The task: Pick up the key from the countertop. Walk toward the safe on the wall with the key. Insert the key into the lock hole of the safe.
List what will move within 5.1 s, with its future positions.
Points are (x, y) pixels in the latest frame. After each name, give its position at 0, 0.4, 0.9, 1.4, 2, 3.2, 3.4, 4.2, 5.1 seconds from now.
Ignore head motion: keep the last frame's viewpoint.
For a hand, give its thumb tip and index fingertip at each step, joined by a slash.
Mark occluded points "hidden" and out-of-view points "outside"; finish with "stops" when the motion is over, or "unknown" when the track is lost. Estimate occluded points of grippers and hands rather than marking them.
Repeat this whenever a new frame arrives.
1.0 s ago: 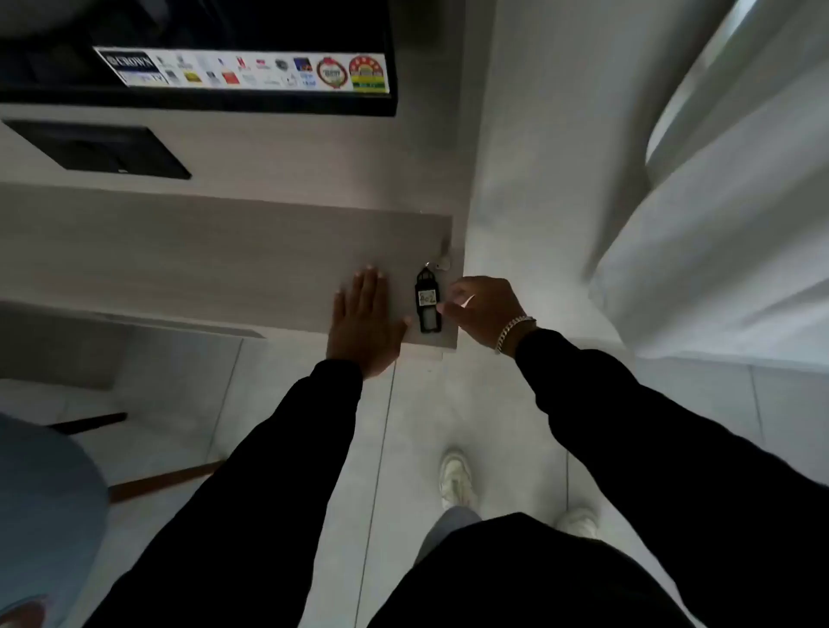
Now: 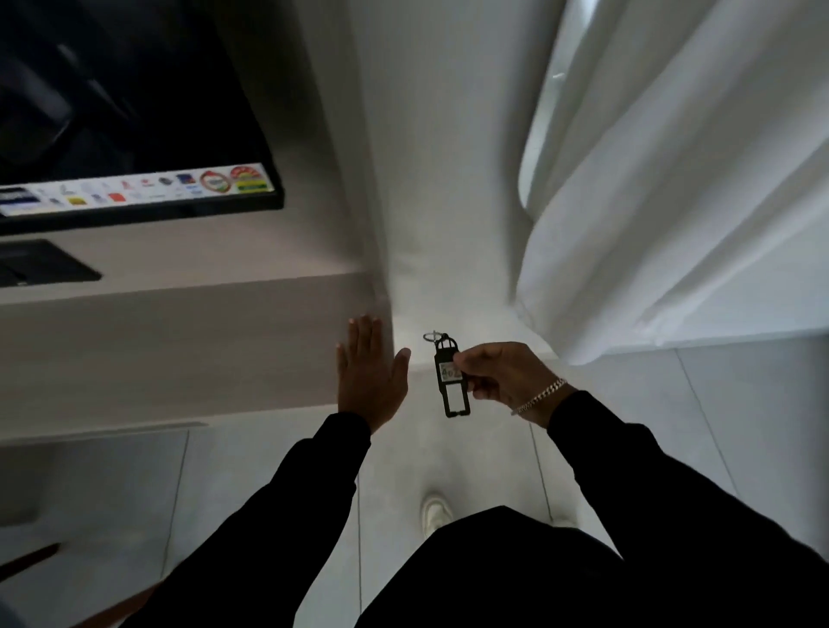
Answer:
key with black tag: (449, 372) (641, 393) outside outside outside outside outside outside outside
left hand: (401, 348)/(373, 318) (611, 339)/(579, 284) outside outside outside outside outside outside outside
right hand: (454, 363)/(456, 367) (650, 381)/(640, 383) outside outside outside outside outside outside outside

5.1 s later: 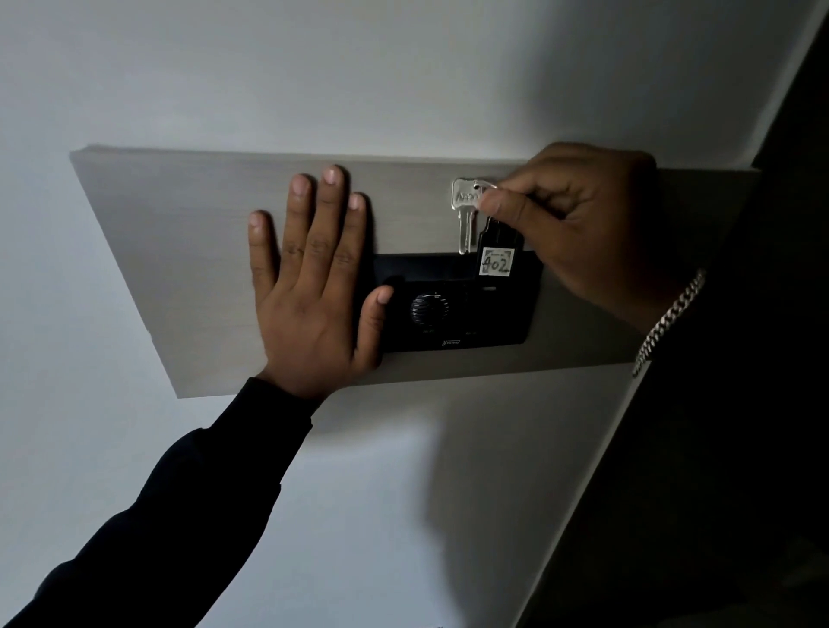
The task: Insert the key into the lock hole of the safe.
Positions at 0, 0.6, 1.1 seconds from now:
key with black tag: (492, 241) (487, 252) (484, 264)
left hand: (380, 273)/(350, 190) (370, 237)/(348, 150) (380, 271)/(349, 184)
right hand: (488, 187)/(493, 203) (497, 201)/(498, 194) (515, 228)/(506, 215)

